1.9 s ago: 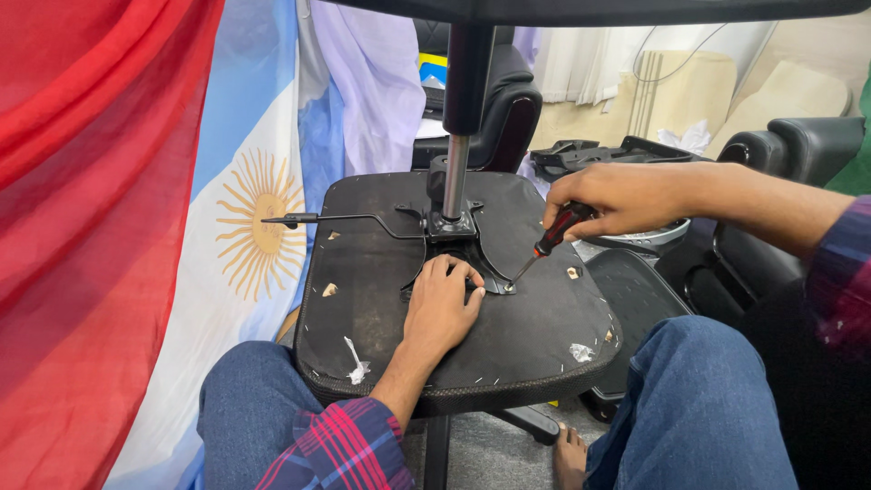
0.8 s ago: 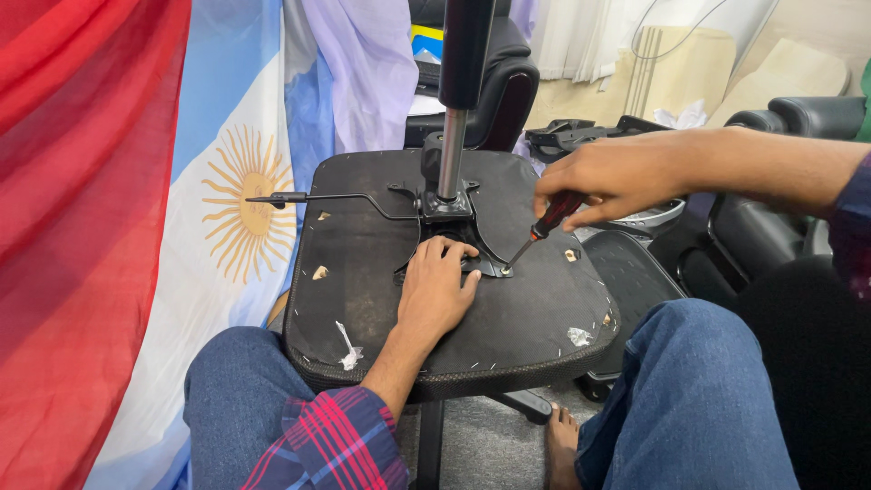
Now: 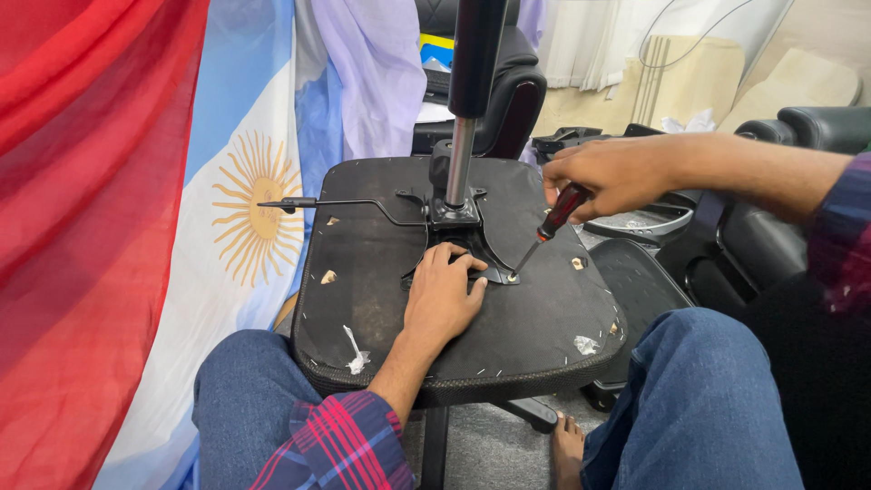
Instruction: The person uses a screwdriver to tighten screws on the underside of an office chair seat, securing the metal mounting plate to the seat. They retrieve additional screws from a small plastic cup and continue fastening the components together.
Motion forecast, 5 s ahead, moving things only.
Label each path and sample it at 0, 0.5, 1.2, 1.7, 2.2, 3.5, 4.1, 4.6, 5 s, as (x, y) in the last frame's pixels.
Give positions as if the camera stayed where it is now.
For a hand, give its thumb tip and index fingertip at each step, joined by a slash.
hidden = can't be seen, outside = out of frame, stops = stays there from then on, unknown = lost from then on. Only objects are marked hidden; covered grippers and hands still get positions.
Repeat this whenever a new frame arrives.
red and black screwdriver: (548, 229) (536, 228) (557, 230) (547, 226) (544, 230) (570, 188) (510, 269) (488, 270) (488, 270)
left hand: (483, 282)/(481, 269) (483, 283)/(479, 270) (486, 281)/(482, 267) (487, 281)/(482, 266) (486, 281)/(481, 265) (441, 249)/(433, 234) (437, 260)/(435, 247) (425, 266)/(420, 237) (290, 309)/(277, 272)
right hand: (569, 227)/(557, 207) (548, 231)/(539, 215) (577, 229)/(574, 214) (553, 227)/(553, 207) (546, 221)/(567, 203) (588, 187)/(597, 194) (528, 284)/(526, 265) (495, 265)/(507, 222) (330, 308)/(348, 247)

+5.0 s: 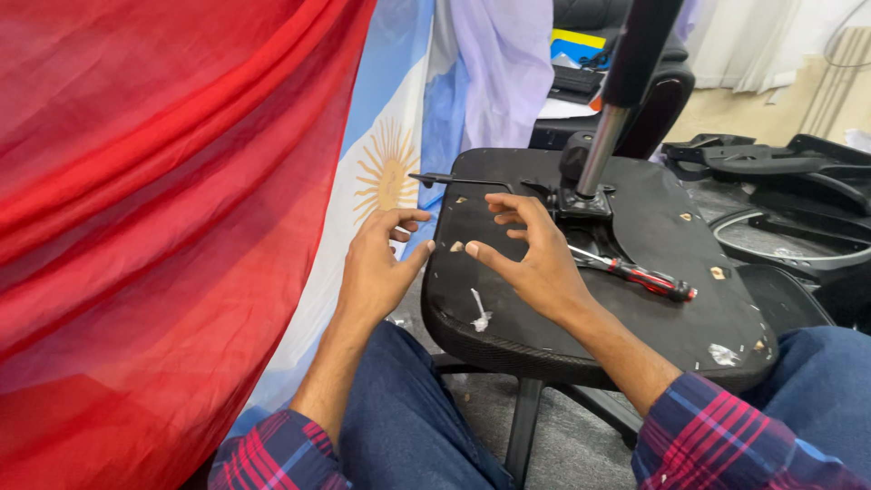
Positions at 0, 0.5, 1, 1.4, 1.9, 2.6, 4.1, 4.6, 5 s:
clear plastic cup of screws: hidden (247, 389) (247, 389) (247, 389) (299, 341) (303, 219) (621, 228) (609, 233) (606, 236)
left hand: (430, 248)/(423, 214) (308, 312)/(302, 290) (320, 341)/(312, 323) (337, 371)/(337, 357) (338, 382)/(338, 373) (339, 277)/(357, 262) (554, 271)/(559, 216) (560, 285)/(572, 215) (558, 282)/(574, 216)
right hand: (470, 252)/(491, 201) (326, 298)/(333, 250) (285, 316)/(288, 268) (316, 310)/(310, 276) (333, 302)/(326, 278) (383, 281)/(385, 233) (569, 259)/(611, 186) (583, 253)/(584, 249) (585, 267)/(587, 254)

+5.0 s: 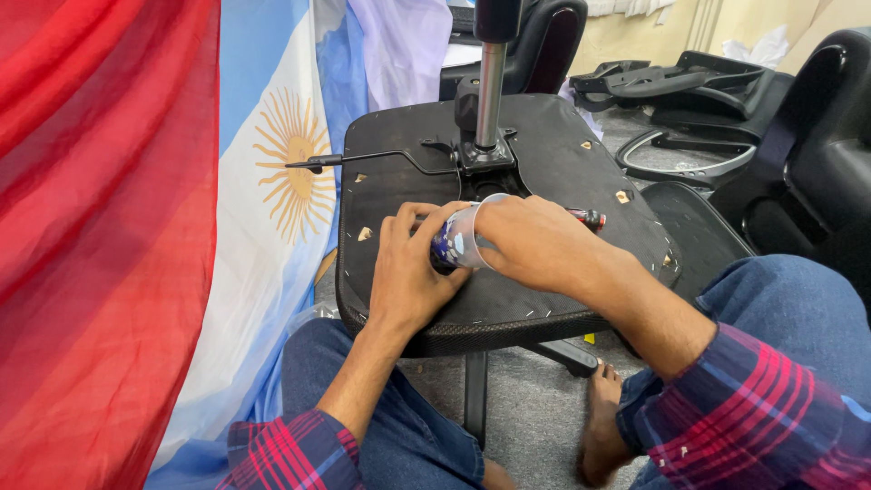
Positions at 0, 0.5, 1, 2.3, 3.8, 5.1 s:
clear plastic cup of screws: (463, 237) (461, 237) (458, 236) (438, 204) (196, 411) outside
left hand: (467, 271)/(464, 205) (461, 271)/(460, 205) (458, 270)/(453, 205) (469, 248)/(419, 201) (251, 450)/(234, 361) outside
right hand: (487, 252)/(487, 238) (484, 245)/(485, 230) (468, 246)/(469, 230) (486, 236)/(489, 217) (217, 455)/(218, 365) outside

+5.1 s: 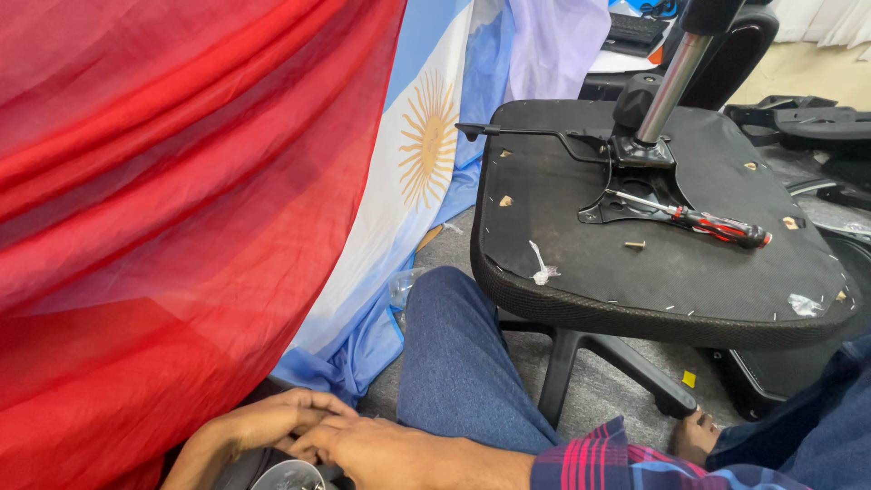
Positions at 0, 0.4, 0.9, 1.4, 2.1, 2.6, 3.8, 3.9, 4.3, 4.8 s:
red and black screwdriver: (689, 218) (689, 218) (689, 218) (672, 217) (680, 203) (705, 198) (686, 192) (687, 187) (681, 177) (677, 168)
brass-colored screw: (634, 245) (634, 245) hidden hidden hidden hidden (608, 208) stops
left hand: (327, 427)/(350, 424) (376, 305)/(393, 298) (565, 234)/(569, 221) (659, 244)/(656, 233) (619, 211)/(613, 205) (612, 204)/(605, 201) stops
right hand: (340, 485)/(289, 447) (409, 388)/(395, 334) (627, 237)/(626, 215) (703, 238)/(715, 220) (733, 202)/(730, 191) (773, 189)/(766, 193) (738, 185)/(738, 176) (736, 177)/(736, 169) (729, 167)/(732, 154) (716, 166)/(717, 145)

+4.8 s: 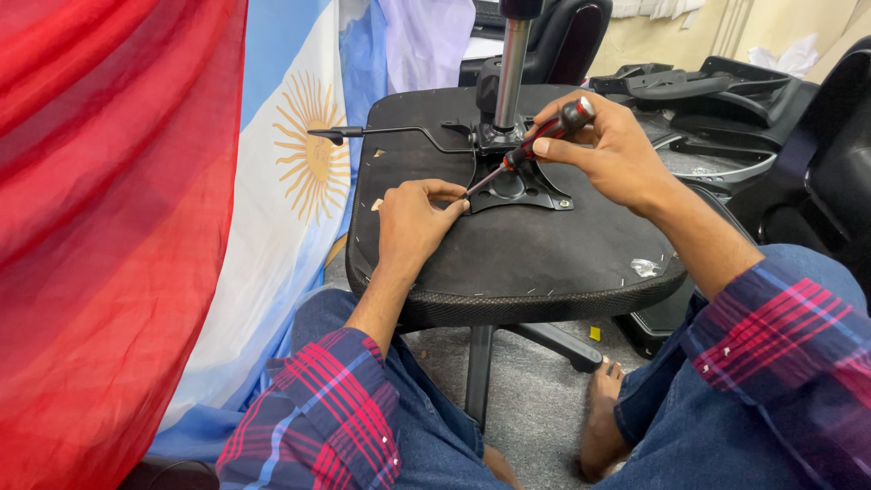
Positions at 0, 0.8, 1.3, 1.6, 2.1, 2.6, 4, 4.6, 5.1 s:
red and black screwdriver: (527, 150) (478, 127) (495, 132) (502, 132) (502, 133) (502, 138) (475, 130) stops
right hand: (541, 147)/(540, 125) (470, 118)/(500, 91) (491, 111)/(520, 93) (500, 113)/(523, 95) (502, 110)/(524, 93) (498, 126)/(520, 86) (472, 107)/(483, 85) (481, 115)/(477, 73) (476, 112)/(488, 82)

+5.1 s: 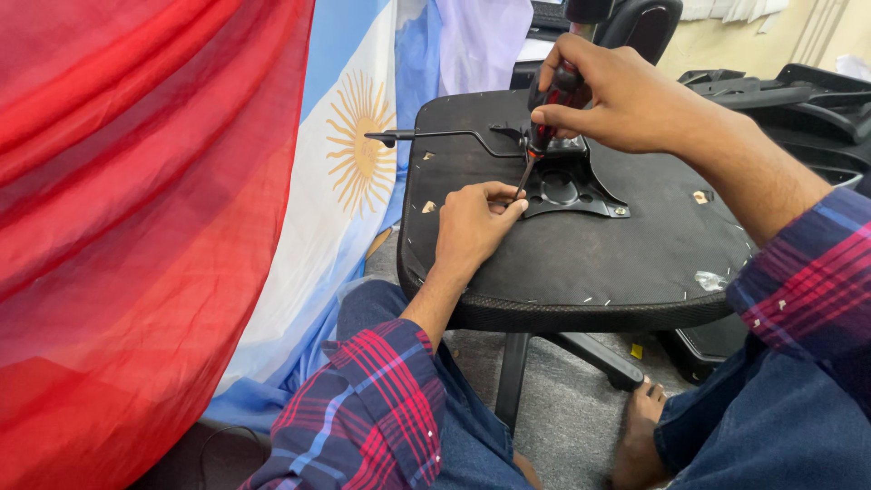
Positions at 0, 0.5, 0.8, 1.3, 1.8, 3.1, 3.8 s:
red and black screwdriver: (542, 135) (545, 130) (546, 132) (546, 130) (544, 131) (581, 177) (585, 207)
right hand: (540, 118)/(554, 88) (537, 117)/(551, 89) (539, 118)/(553, 89) (538, 117)/(554, 88) (547, 130)/(554, 89) (599, 179)/(607, 155) (595, 218)/(600, 192)

